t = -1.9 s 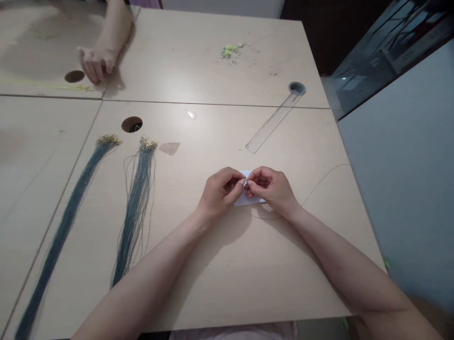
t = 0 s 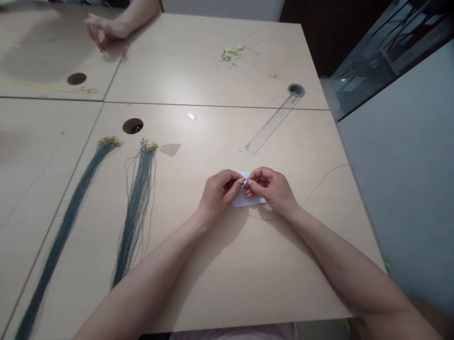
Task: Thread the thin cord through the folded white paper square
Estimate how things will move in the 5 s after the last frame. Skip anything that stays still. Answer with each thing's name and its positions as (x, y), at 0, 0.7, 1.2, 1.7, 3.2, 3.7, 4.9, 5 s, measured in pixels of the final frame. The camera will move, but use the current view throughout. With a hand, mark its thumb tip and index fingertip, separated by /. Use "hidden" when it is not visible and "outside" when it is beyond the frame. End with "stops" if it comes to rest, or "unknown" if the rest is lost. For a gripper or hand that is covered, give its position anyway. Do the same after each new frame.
folded white paper square: (248, 192) (248, 192) (248, 191) (246, 181) (244, 175) stops
thin dark cord: (304, 203) (304, 203) (310, 200) (310, 196) (306, 196) stops
left hand: (243, 181)/(244, 186) (242, 179)/(243, 181) (238, 168)/(240, 170) (239, 157)/(241, 159) stops
right hand: (248, 183)/(250, 182) (247, 180)/(248, 179) (242, 170)/(244, 169) (243, 158)/(243, 157) stops

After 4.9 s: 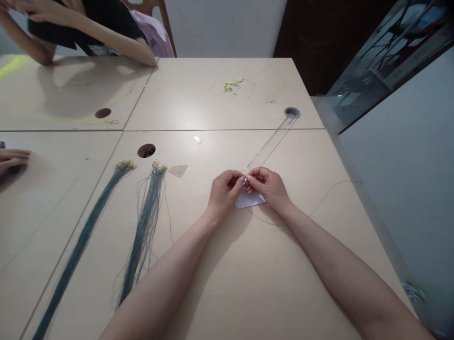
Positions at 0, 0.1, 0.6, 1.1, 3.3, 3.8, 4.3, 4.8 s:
thin dark cord: (311, 213) (312, 213) (316, 216) (281, 173) hidden (173, 179) (189, 185) (111, 211)
left hand: (244, 180)/(245, 180) (244, 179)/(244, 180) (245, 177)/(246, 180) (266, 192)/(265, 194) unknown
right hand: (247, 178)/(248, 179) (247, 178)/(247, 179) (251, 174)/(249, 176) (304, 149)/(305, 149) (286, 211)/(281, 203) (159, 203)/(147, 205) (146, 214)/(141, 220) (140, 211)/(141, 213)

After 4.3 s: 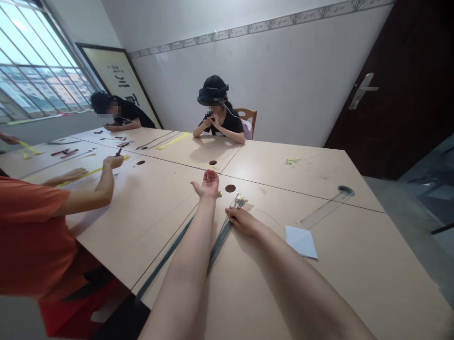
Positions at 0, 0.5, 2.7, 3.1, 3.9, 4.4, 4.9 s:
thin dark cord: (261, 212) (226, 208) (215, 221) (190, 271) (195, 269) hidden hidden
left hand: (189, 182)/(205, 174) (139, 164)/(155, 162) (156, 171)/(154, 167) (188, 183)/(187, 184) (194, 182)/(194, 185) unknown
right hand: (231, 220)/(228, 222) (232, 215)/(233, 217) (302, 245)/(300, 245) (316, 262)/(314, 260) (317, 264)/(314, 261) (319, 267)/(316, 263) unknown

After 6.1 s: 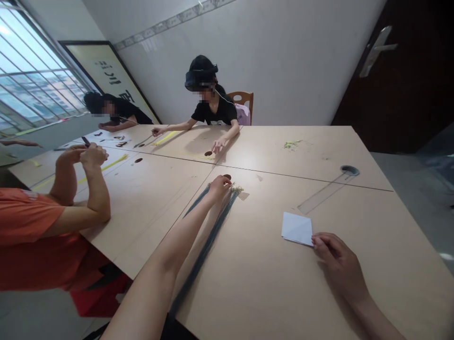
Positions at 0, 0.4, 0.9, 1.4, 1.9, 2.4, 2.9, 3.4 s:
thin dark cord: hidden hidden hidden (204, 231) (201, 231) (199, 232) (197, 234) (193, 237)

